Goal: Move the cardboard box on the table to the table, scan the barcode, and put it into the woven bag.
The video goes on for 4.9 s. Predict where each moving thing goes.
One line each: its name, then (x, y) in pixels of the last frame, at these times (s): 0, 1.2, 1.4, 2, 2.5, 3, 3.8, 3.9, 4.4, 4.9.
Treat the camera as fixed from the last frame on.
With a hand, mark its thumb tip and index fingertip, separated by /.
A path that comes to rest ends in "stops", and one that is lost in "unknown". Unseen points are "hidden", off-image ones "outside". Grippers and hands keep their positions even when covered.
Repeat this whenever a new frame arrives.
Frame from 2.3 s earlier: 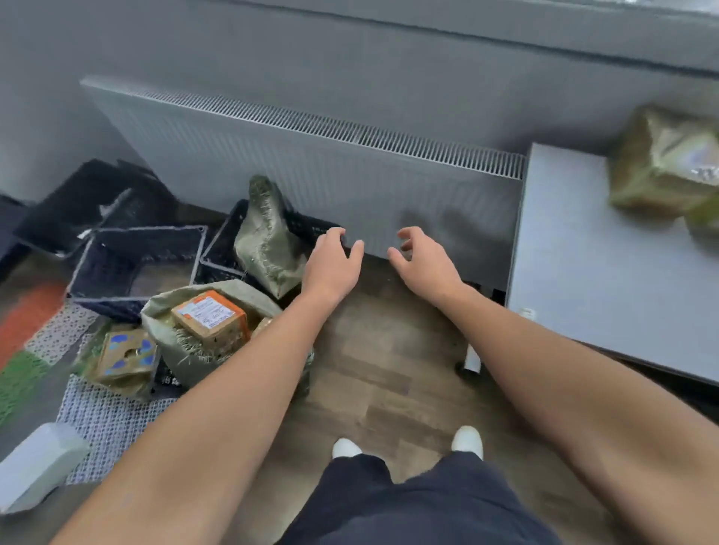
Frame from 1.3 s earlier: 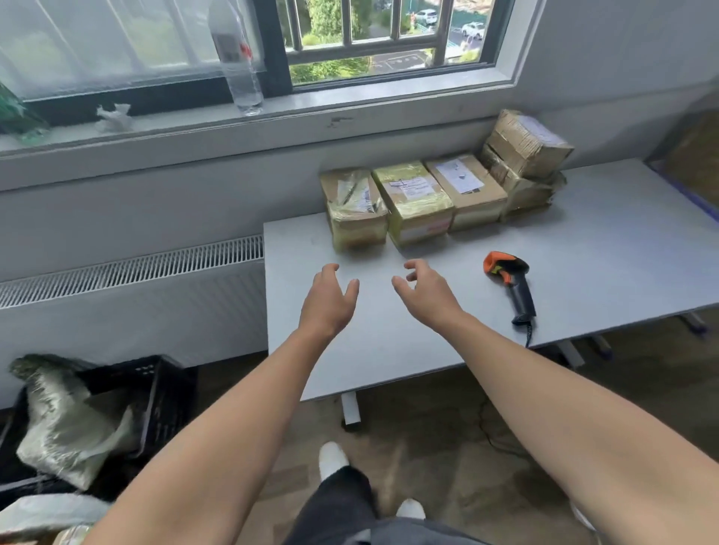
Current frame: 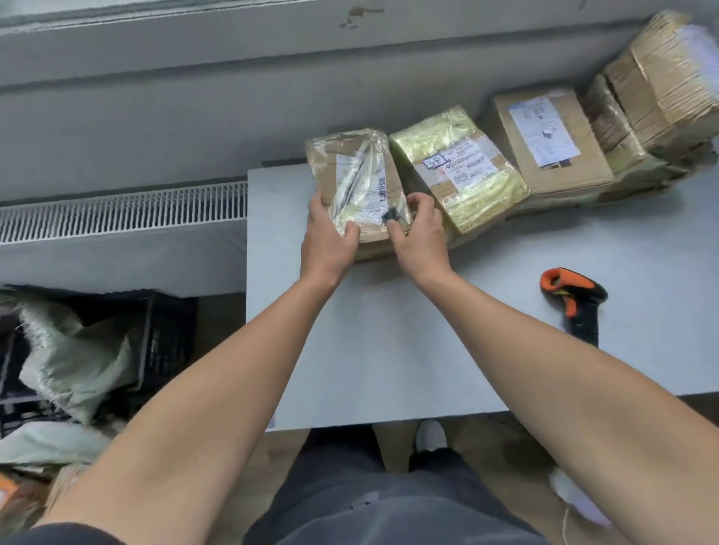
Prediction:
flat brown taped cardboard box: (357, 189) (372, 341) (378, 347) (379, 335) (374, 342) (374, 342) (376, 343) (375, 346) (408, 338) (408, 338)
cardboard box wrapped in shiny yellow tape: (458, 174) (458, 174) (458, 174) (458, 174) (468, 227) (444, 194) (453, 191) stops
left hand: (351, 221)/(321, 194) (360, 409)/(327, 365) (365, 416)/(333, 371) (366, 401)/(334, 356) (448, 322)/(429, 276) (443, 245)/(441, 218) (369, 368)/(340, 323) (369, 376)/(343, 331) (433, 351)/(411, 308) (572, 369)/(562, 333)
right hand: (392, 219)/(410, 198) (403, 405)/(425, 374) (407, 413)/(430, 383) (409, 396)/(431, 365) (488, 312)/(511, 279) (476, 237)/(480, 207) (404, 364)/(420, 310) (404, 369)/(421, 315) (496, 339)/(513, 306) (615, 350)/(625, 338)

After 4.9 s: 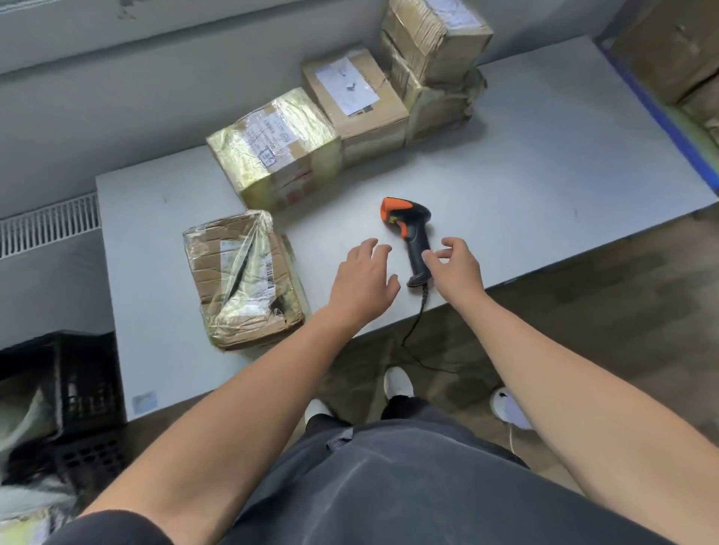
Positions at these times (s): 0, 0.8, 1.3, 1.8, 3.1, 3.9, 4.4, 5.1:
flat brown taped cardboard box: (244, 281) (244, 281) (245, 283) (239, 286) (245, 277) (233, 282) (41, 422) outside
black and orange barcode scanner: (411, 233) (346, 227) (304, 265) (290, 278) (415, 232) (417, 225) (417, 225) hidden
left hand: (393, 273)/(384, 246) (304, 261)/(293, 245) (221, 291)/(213, 274) (200, 295)/(195, 273) (357, 234)/(349, 214) (215, 305)/(175, 292) (36, 458)/outside outside
right hand: (428, 250)/(443, 240) (338, 249)/(342, 238) (289, 288)/(291, 289) (267, 301)/(272, 306) (410, 201)/(431, 177) (240, 286)/(255, 254) (59, 421)/(81, 358) outside

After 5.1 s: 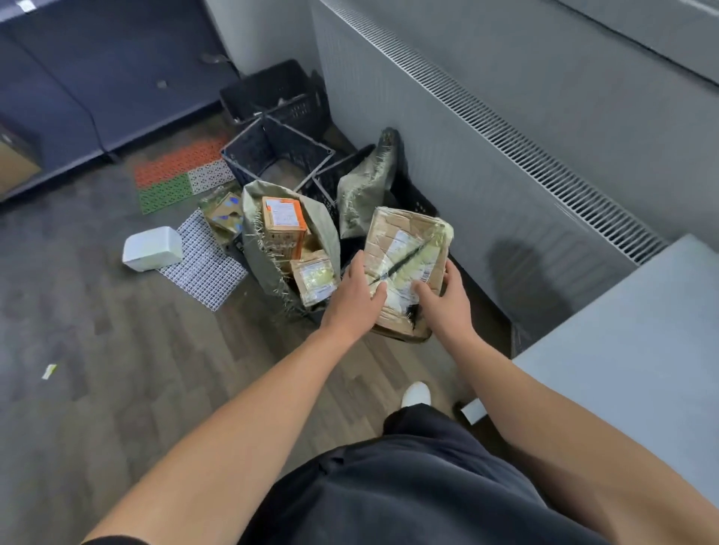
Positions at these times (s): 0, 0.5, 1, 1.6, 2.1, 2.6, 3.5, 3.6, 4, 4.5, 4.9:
flat brown taped cardboard box: (406, 270) (404, 191) (377, 110) (396, 154) (401, 185) (398, 184) (417, 186) (421, 188) (411, 186) (396, 175) (389, 176)
green woven bag: (366, 189) (366, 189) (366, 189) (366, 189) (366, 189) (364, 196) (366, 198) (364, 200) (368, 196) (361, 207) (359, 212)
left hand: (385, 280)/(360, 246) (388, 199)/(368, 174) (363, 117)/(349, 100) (374, 154)/(362, 149) (362, 183)/(353, 175) (366, 190)/(361, 185) (384, 202)/(385, 201) (390, 207)/(392, 207) (362, 189)/(366, 183) (362, 198)/(356, 181) (351, 187)/(353, 186)
right hand: (416, 281)/(439, 255) (416, 198)/(432, 178) (384, 111)/(406, 100) (399, 152)/(411, 143) (406, 182)/(416, 172) (401, 179)/(411, 170) (420, 182)/(429, 173) (424, 183)/(433, 173) (415, 180)/(423, 170) (400, 170)/(408, 159) (392, 171)/(399, 159)

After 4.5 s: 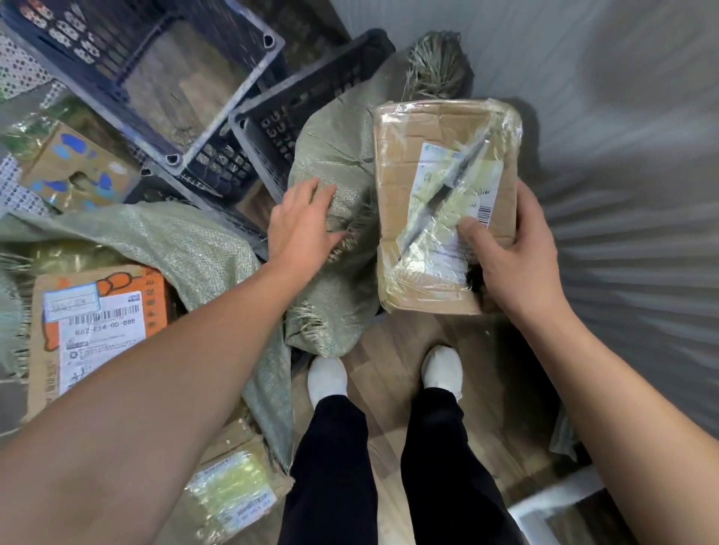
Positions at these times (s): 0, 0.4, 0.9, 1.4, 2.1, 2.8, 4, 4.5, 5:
flat brown taped cardboard box: (446, 206) (423, 200) (393, 212) (384, 247) (344, 217) (355, 201) stops
green woven bag: (343, 202) (336, 210) (323, 178) (340, 162) (343, 170) (355, 197) (342, 186) (322, 230) (348, 253)
left hand: (344, 235)/(330, 182) (316, 198)/(322, 190) (265, 153)/(272, 138) (249, 117)/(263, 134) (229, 100)/(241, 130) (310, 181)/(306, 160) (343, 255)/(345, 255) (403, 288)/(377, 297) (381, 310)/(355, 303)
right hand: (468, 222)/(495, 175) (440, 212)/(465, 166) (408, 221)/(429, 170) (400, 252)/(414, 202) (354, 209)/(370, 190) (388, 213)/(415, 184) (416, 265)/(419, 260) (437, 312)/(427, 291) (389, 305)/(383, 272)

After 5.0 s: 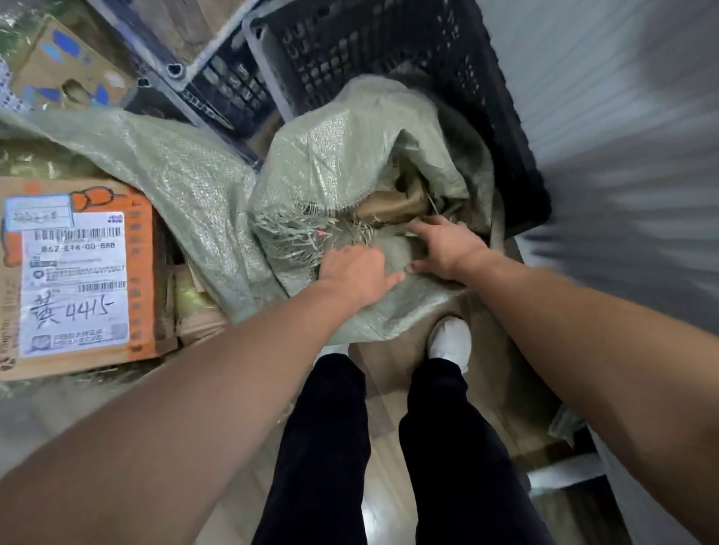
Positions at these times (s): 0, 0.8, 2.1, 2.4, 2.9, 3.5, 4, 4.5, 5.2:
green woven bag: (365, 208) (382, 212) (405, 177) (410, 174) (428, 238) stops
left hand: (400, 270)/(370, 261) (425, 229)/(429, 217) (252, 99)/(221, 41) (368, 199)/(329, 128) unknown
right hand: (408, 267)/(404, 229) (528, 250)/(547, 275) (568, 50)/(572, 6) (551, 185)/(597, 84) unknown

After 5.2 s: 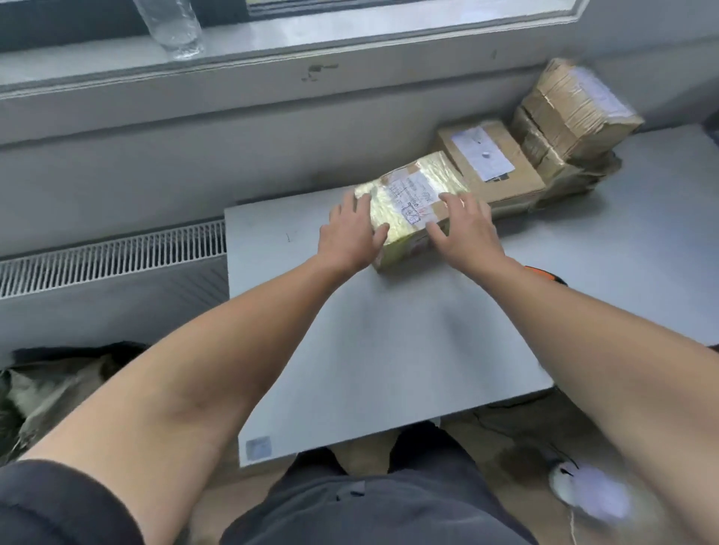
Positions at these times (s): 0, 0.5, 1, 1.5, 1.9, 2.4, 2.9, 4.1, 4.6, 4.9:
cardboard box wrapped in shiny yellow tape: (411, 206) (409, 203) (404, 254) (395, 304) (410, 312) (402, 310) (402, 310) (408, 317) stops
black and orange barcode scanner: (546, 278) (546, 278) (546, 278) (546, 278) (546, 278) (546, 278) (551, 306) (470, 339) (525, 287) (549, 297)
left hand: (384, 224)/(364, 195) (408, 220)/(382, 195) (400, 272)/(378, 242) (386, 330)/(366, 293) (400, 300)/(383, 273) (550, 324)/(539, 299) (542, 299)/(527, 282) (364, 322)/(349, 300) (448, 298)/(436, 276) (531, 298)/(524, 276)
right hand: (430, 220)/(444, 195) (429, 212)/(428, 188) (421, 268)/(427, 242) (409, 329)/(421, 296) (458, 299)/(468, 271) (568, 313)/(584, 302) (540, 312)/(546, 312) (455, 343)/(467, 354) (517, 290)/(520, 281) (541, 293)/(554, 289)

